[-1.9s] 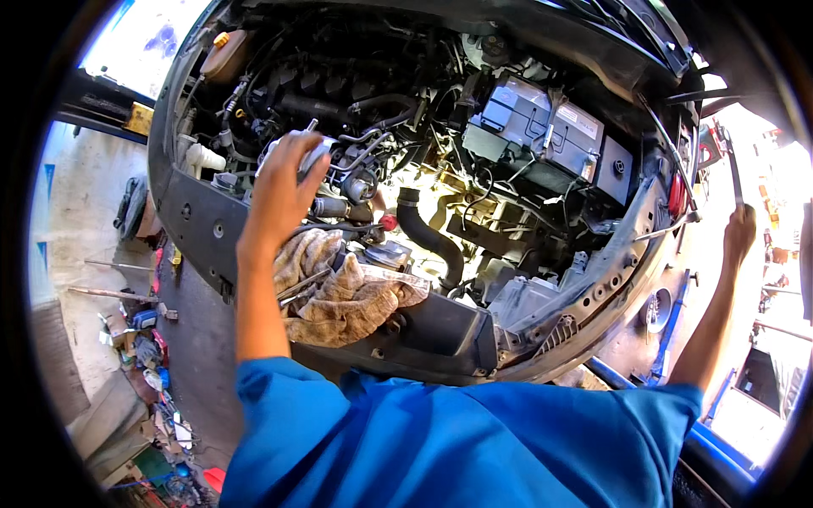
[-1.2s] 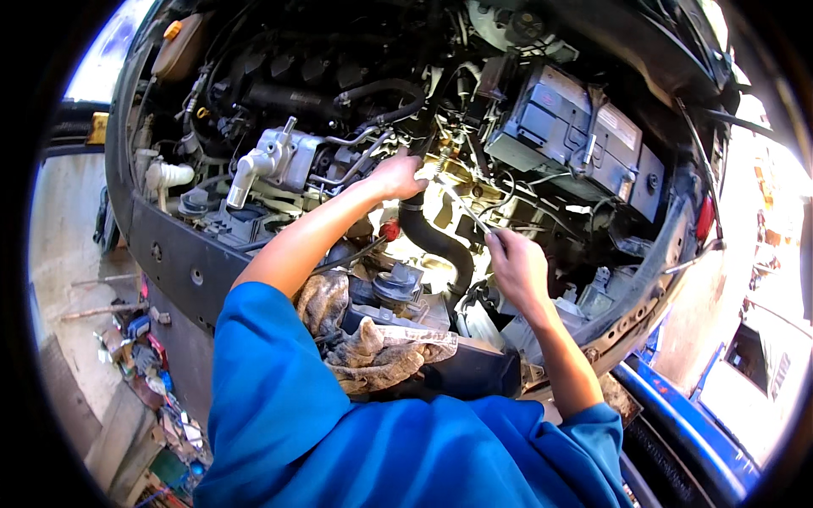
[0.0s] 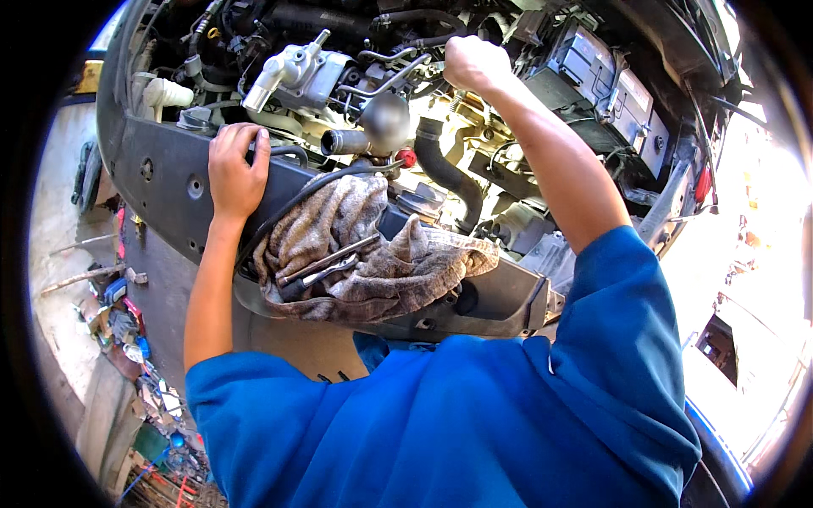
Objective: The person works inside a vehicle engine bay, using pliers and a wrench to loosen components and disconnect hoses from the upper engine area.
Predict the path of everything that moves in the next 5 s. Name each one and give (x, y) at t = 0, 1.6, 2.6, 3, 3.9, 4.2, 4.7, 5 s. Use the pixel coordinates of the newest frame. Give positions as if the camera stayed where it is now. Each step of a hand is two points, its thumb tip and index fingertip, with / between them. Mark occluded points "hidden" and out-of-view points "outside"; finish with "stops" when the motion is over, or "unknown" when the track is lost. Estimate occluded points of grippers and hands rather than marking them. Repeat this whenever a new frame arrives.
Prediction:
long flat steel wrench: hidden hidden (595, 147) (533, 141) (507, 99) (499, 87) (480, 97) (473, 102)
left hand: (264, 133)/(261, 131) (262, 133)/(256, 135) (570, 230)/(574, 195) (549, 150)/(535, 154) (519, 109)/(493, 115) (530, 124)/(500, 130) (548, 115)/(521, 90) (558, 114)/(536, 111)
right hand: (458, 65)/(461, 62) (447, 75)/(445, 71) (596, 161)/(600, 144) (568, 160)/(577, 137) (457, 103)/(448, 106) (514, 130)/(502, 136) (503, 115)/(499, 98) (471, 103)/(471, 84)

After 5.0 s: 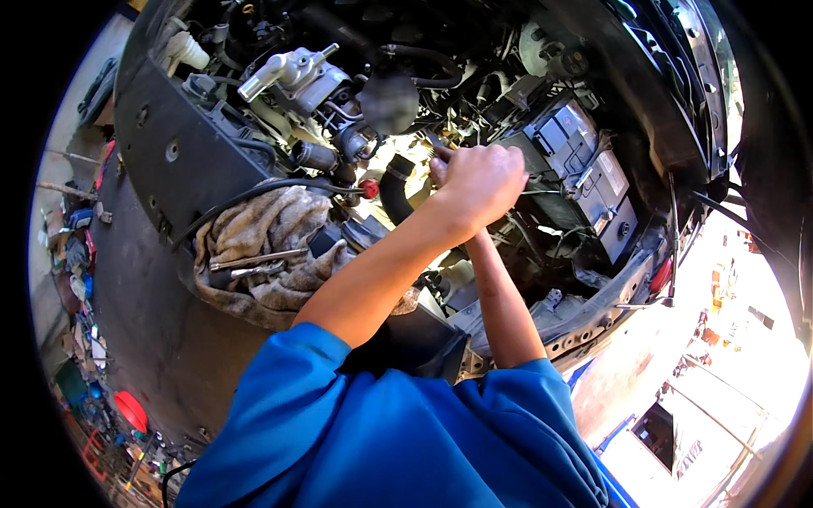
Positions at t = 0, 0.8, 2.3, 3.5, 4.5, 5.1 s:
long flat steel wrench: (443, 150) (435, 141) (439, 119) (422, 137) (412, 123) (409, 129)
left hand: (518, 178)/(497, 171) (500, 181)/(492, 174) (557, 159)/(542, 159) (552, 174)/(540, 170) (549, 182)/(543, 178) (555, 191)/(537, 191)
right hand: (441, 151)/(447, 132) (420, 122)/(426, 109) (421, 111)/(424, 102) (415, 127)/(418, 118) (414, 126)/(414, 113) (415, 138)/(414, 118)

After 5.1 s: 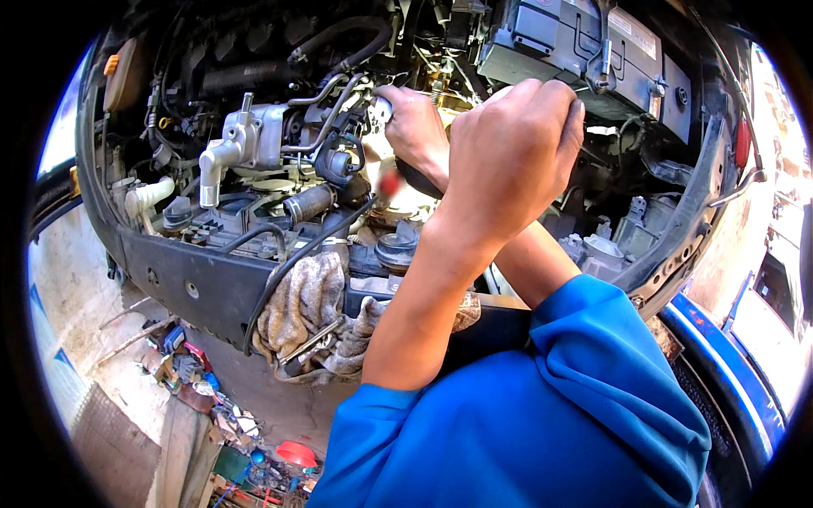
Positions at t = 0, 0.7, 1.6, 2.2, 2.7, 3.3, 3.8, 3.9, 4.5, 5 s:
long flat steel wrench: (382, 109) (360, 88) hidden hidden hidden hidden hidden hidden hidden hidden
left hand: (582, 112)/(557, 121) (595, 124)/(576, 124) (591, 135)/(587, 129) (591, 130)/(593, 130) (586, 134)/(587, 132) (596, 149)/(600, 144) (604, 152)/(605, 155) (604, 154)/(605, 156) (600, 145)/(595, 138) (590, 140)/(586, 132)
right hand: (395, 114)/(379, 95) (377, 95)/(375, 88) (346, 43)/(329, 50) (335, 40)/(321, 44) (318, 32)/(310, 39) (316, 40)/(307, 44) (309, 33)/(312, 47) (309, 27)/(316, 43) (294, 30)/(302, 45) (296, 43)/(305, 54)

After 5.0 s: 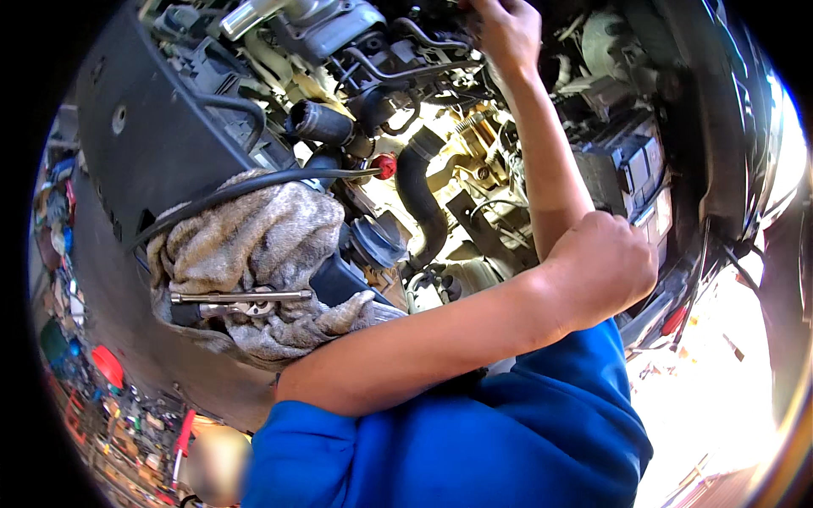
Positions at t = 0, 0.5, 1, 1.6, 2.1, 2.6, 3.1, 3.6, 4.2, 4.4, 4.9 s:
long flat steel wrench: hidden hidden hidden hidden (473, 481) (416, 457) (257, 410) (215, 202) (239, 208) (269, 245) (236, 273)
left hand: (620, 268)/(623, 261) (624, 266)/(625, 263) (618, 253)/(617, 250) (639, 331)/(636, 309) (541, 468)/(559, 437) (375, 466)/(379, 451) (271, 454)/(281, 447) (189, 258)/(191, 221) (214, 271)/(205, 234) (271, 322)/(263, 290) (474, 347)/(490, 325)
right hand: outside (492, 71)/(484, 71) (527, 72)/(514, 67) (670, 356)/(662, 345) outside (504, 482)/(492, 473) (320, 484)/(310, 470) (378, 413)/(380, 399) (490, 408)/(483, 399) (512, 404)/(506, 392) (701, 305)/(692, 287)

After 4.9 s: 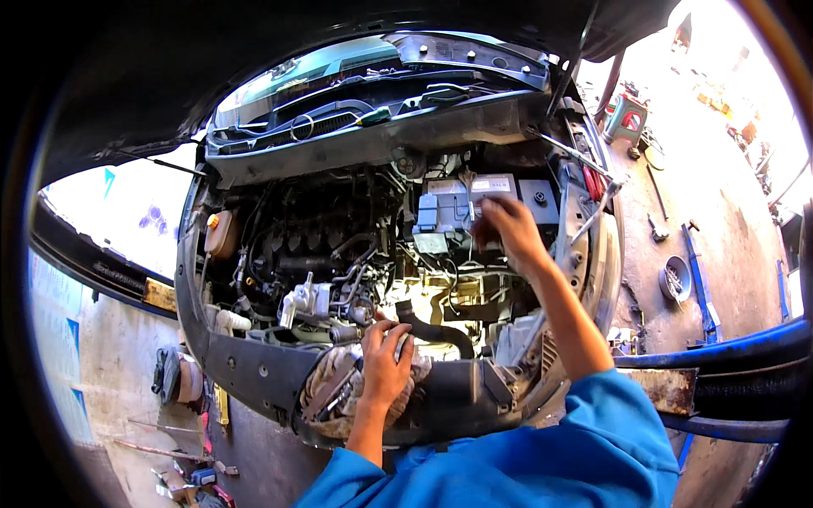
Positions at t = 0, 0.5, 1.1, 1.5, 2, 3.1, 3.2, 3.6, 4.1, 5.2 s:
green-handled needle-nose pliers: (436, 97) (459, 122) (493, 164) (441, 287) (371, 278) (332, 255) (338, 252) (351, 253) (356, 257) (355, 263)
left hand: (412, 340)/(407, 328) (403, 334)/(401, 320) (426, 284)/(423, 271) (447, 297)/(442, 297) (361, 279)/(363, 280) (318, 267)/(328, 265) (319, 267)/(330, 263) (327, 265)/(333, 261) (328, 267)/(335, 265) (330, 270)/(335, 268)
right hand: (485, 203)/(478, 207) (432, 82)/(454, 83) (515, 160)/(516, 151) (440, 300)/(439, 307) (375, 289)/(369, 292) (388, 294)/(377, 281) (389, 294)/(377, 282) (383, 292)/(378, 281) stops

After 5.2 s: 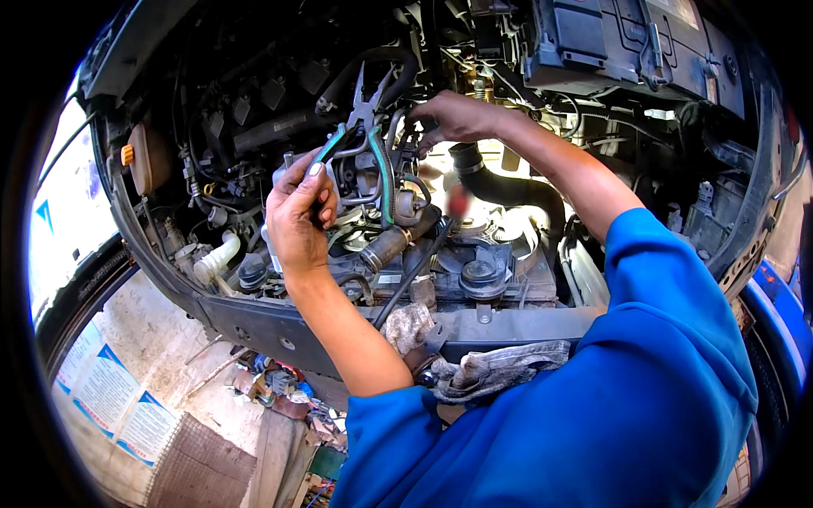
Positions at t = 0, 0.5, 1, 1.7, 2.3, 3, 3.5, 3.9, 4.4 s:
green-handled needle-nose pliers: (363, 124) (364, 125) (364, 122) (357, 125) (375, 131) (469, 201) (446, 184) hidden hidden
left hand: (315, 169)/(325, 151) (316, 165)/(325, 149) (313, 164)/(324, 147) (310, 172)/(320, 155) (324, 169)/(335, 153) (445, 211)/(436, 216) (406, 154)/(375, 127) stops
right hand: (419, 151)/(411, 126) (409, 138)/(416, 135) (405, 131)/(423, 140) (408, 128)/(426, 131) (406, 127)/(427, 135) (467, 187)/(452, 187) (421, 144)/(425, 159) (394, 138)/(405, 145) (400, 130)/(413, 140)

